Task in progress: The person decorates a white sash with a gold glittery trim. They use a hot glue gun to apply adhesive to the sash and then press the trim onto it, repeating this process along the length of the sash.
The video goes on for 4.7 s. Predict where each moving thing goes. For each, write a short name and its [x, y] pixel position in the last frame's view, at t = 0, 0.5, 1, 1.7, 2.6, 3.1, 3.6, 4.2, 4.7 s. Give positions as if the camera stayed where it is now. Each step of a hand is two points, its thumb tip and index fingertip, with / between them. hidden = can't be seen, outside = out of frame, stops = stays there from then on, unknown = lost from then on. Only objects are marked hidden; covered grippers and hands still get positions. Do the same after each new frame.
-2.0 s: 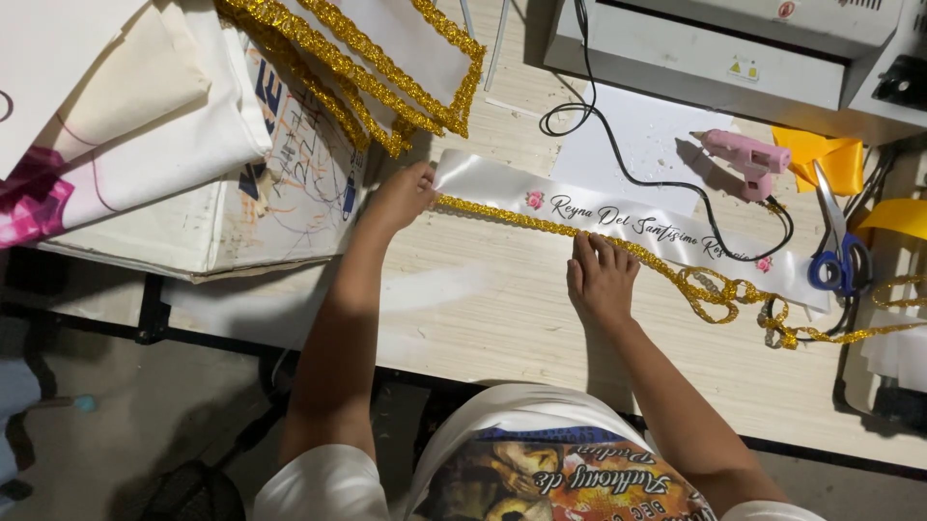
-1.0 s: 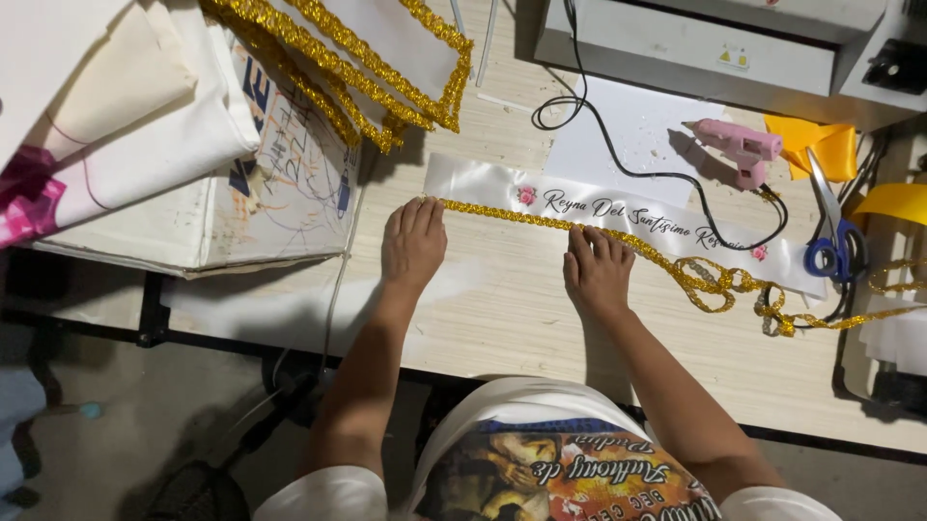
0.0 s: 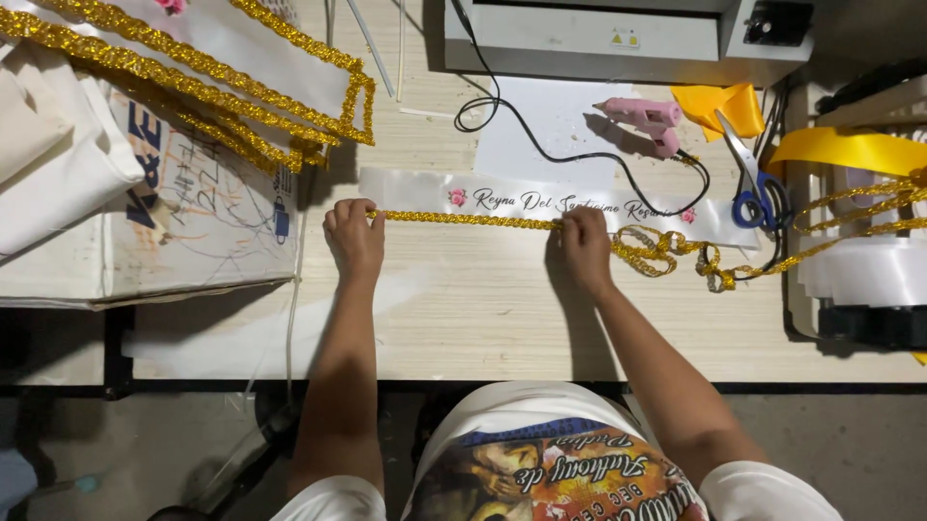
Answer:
white printed satin sash: [558, 204] [560, 206] [561, 202] [576, 204] [515, 204] [517, 201] [512, 201] [524, 202] [524, 202]
gold glittery trim strand: [611, 243] [590, 240] [592, 232] [607, 240] [553, 244] [541, 235] [538, 224] [534, 231] [538, 261]
left hand: [384, 215]/[374, 210] [383, 217]/[364, 206] [339, 187]/[318, 190] [407, 218]/[370, 211] [326, 199]/[295, 199] [411, 232]/[373, 205] [275, 210]/[272, 198] [409, 234]/[411, 213] [468, 223]/[470, 218]
right hand: [566, 223]/[562, 219] [477, 246]/[474, 223] [529, 254]/[526, 230] [559, 238]/[553, 230] [597, 257]/[599, 248] [525, 266]/[526, 259] [535, 235]/[541, 218] [537, 247]/[540, 227] [577, 270]/[576, 264]

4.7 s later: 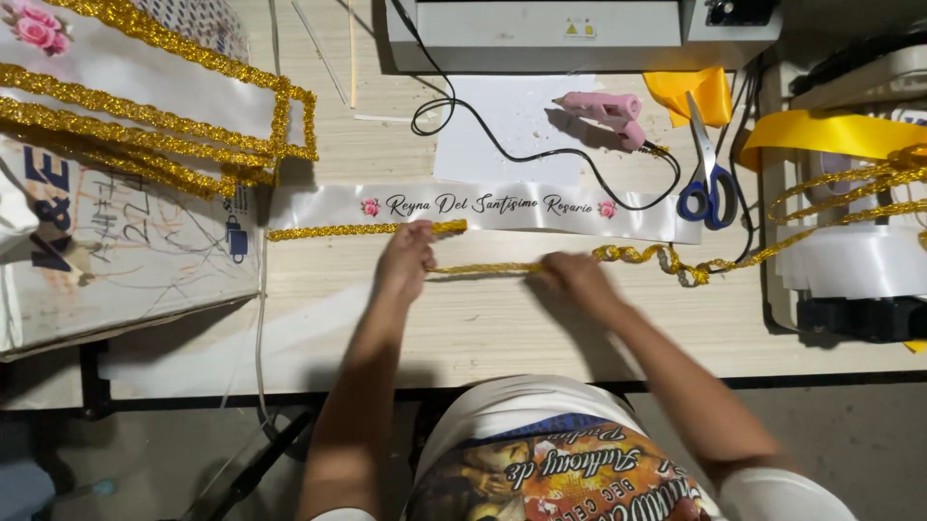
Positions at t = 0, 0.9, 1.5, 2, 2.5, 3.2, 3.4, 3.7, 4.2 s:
gold glittery trim strand: [500, 268] [560, 339] [599, 286] [514, 330] [512, 261] [512, 308] [516, 297] [523, 283] [519, 281]
pink hot glue gun: [605, 110] [605, 110] [605, 110] [605, 110] [605, 110] [605, 110] [616, 114] [616, 105] [631, 103]
left hand: [427, 232]/[430, 226] [495, 252]/[488, 235] [571, 308]/[575, 297] [426, 354]/[425, 355] [468, 261]/[460, 249] [503, 316]/[485, 313] [507, 302]/[508, 287] [509, 310]/[524, 299] [510, 269]/[517, 258]
right hand: [538, 275]/[538, 269] [457, 367]/[445, 364] [686, 269]/[681, 245] [741, 272]/[732, 258] [569, 327]/[568, 290] [673, 134]/[659, 114] [626, 144]/[638, 105] [629, 121]/[644, 114] [632, 124]/[641, 110]

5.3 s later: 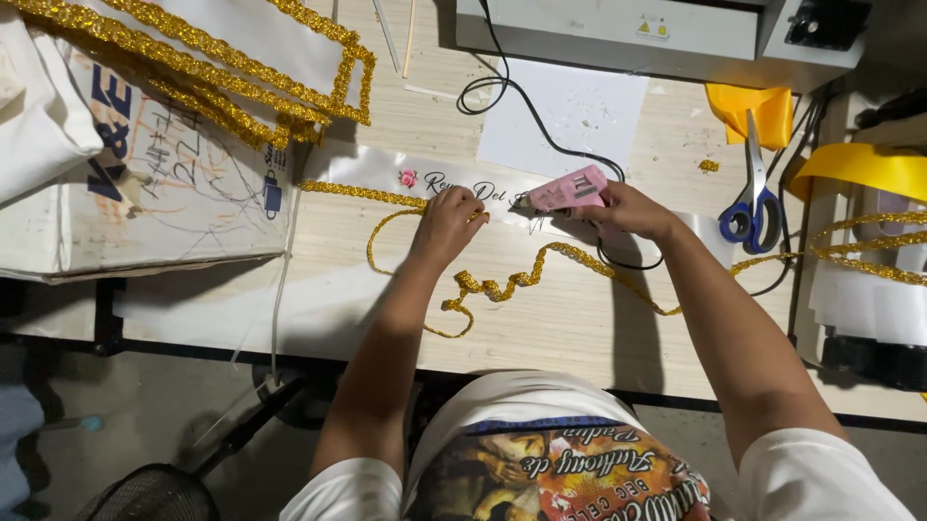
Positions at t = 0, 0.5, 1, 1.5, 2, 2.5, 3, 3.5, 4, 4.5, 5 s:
gold glittery trim strand: [495, 291] [494, 289] [493, 287] [492, 288] [492, 287] [494, 286] [497, 278] [504, 271] [516, 260] [539, 268] [530, 279]
pink hot glue gun: [568, 192] [534, 192] [523, 190] [523, 190] [536, 193] [566, 198] [588, 204] [600, 211] [628, 227] [689, 135] [666, 118]
left hand: [485, 219]/[479, 210] [479, 213]/[477, 208] [477, 213]/[476, 207] [477, 213]/[475, 207] [477, 212]/[475, 207] [478, 211]/[475, 207] [478, 213]/[475, 207] [478, 213]/[475, 209] [478, 212]/[480, 210] [522, 277]/[527, 266] [510, 262]/[501, 241]
right hand: [578, 214]/[577, 204] [543, 206]/[544, 197] [529, 206]/[539, 205] [530, 206]/[544, 206] [542, 206]/[556, 208] [572, 215]/[586, 218] [594, 220]/[610, 224] [609, 227]/[621, 226] [638, 246]/[634, 235] [678, 163]/[686, 146] [709, 150]/[738, 135]

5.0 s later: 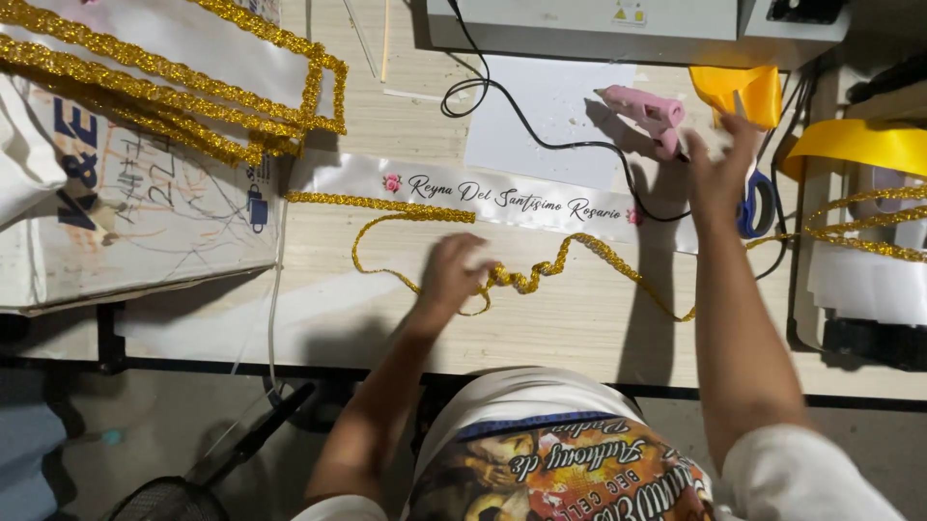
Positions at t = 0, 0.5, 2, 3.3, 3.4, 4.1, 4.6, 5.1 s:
gold glittery trim strand: [519, 281] [518, 269] [527, 237] [552, 225] stops
left hand: [497, 264]/[488, 244] [370, 256]/[356, 244] [497, 252]/[494, 245] [473, 232]/[477, 210] [469, 233]/[488, 210] stops
right hand: [694, 139]/[723, 122] [544, 274]/[527, 266] [535, 242]/[527, 253] [565, 225]/[569, 244] [564, 223]/[568, 242] [590, 227]/[597, 246] [590, 223]/[611, 233] [628, 231]/[629, 228]

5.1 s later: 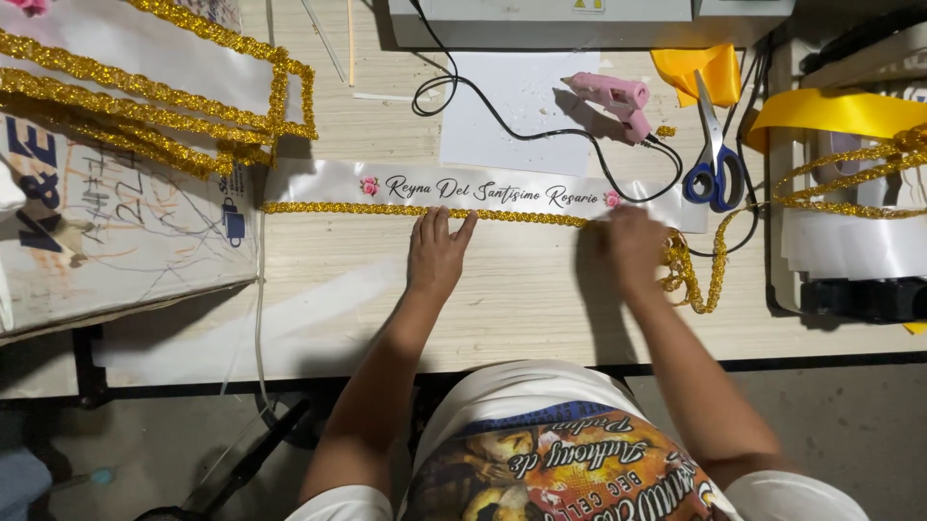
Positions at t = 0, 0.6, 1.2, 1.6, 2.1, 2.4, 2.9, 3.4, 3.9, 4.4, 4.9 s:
right hand: [611, 220]/[612, 216] [516, 242]/[516, 218] [502, 249]/[509, 213] [508, 251]/[507, 220] [527, 249]/[527, 224] [539, 244]/[541, 223] [550, 239]/[555, 217] [482, 247]/[485, 241] [489, 244]/[493, 237] [493, 243]/[498, 236] [515, 243]/[519, 235]

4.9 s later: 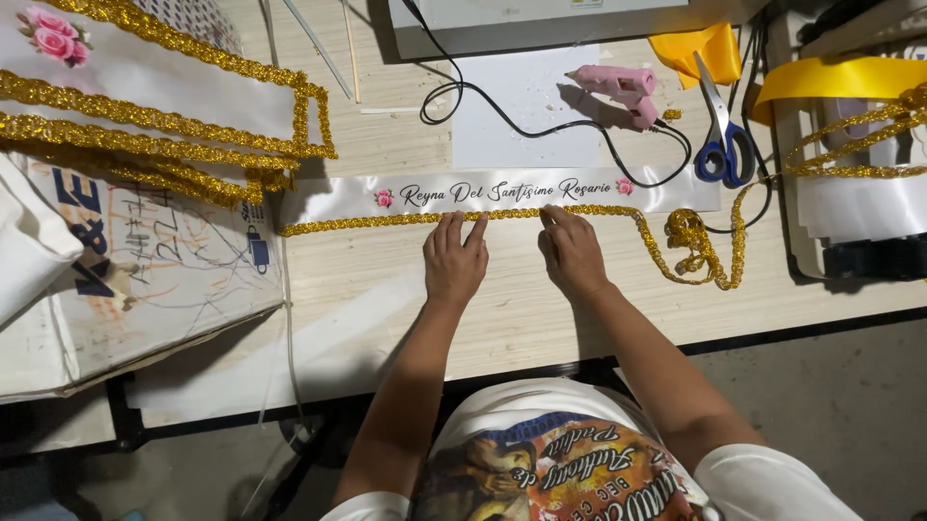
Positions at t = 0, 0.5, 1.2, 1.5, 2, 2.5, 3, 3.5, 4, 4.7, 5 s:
white printed satin sash: [497, 190] [497, 190] [497, 190] [497, 190] [497, 190] [493, 187] [504, 193] [499, 194] [459, 193] stops
gold glittery trim strand: [555, 211] [555, 211] [555, 211] [555, 211] [555, 211] [553, 209] [561, 217] [562, 213] [535, 215] [532, 212] [545, 212]
left hand: [481, 241]/[483, 214] [479, 242]/[480, 215] [480, 239]/[482, 214] [480, 239]/[484, 213] [477, 238]/[479, 211] [469, 231]/[468, 203] [425, 216]/[411, 194] [353, 227]/[326, 232] [289, 212]/[286, 216] [509, 219]/[507, 208] [567, 220]/[561, 230]
right hand: [541, 234]/[545, 226] [567, 222]/[571, 220] [513, 243]/[518, 239] [527, 240]/[531, 235] [555, 235]/[558, 236] [612, 222]/[619, 217] [644, 214]/[642, 201] [662, 201]/[658, 191] [630, 221]/[632, 208] [608, 215]/[614, 214] [586, 234]/[590, 228]

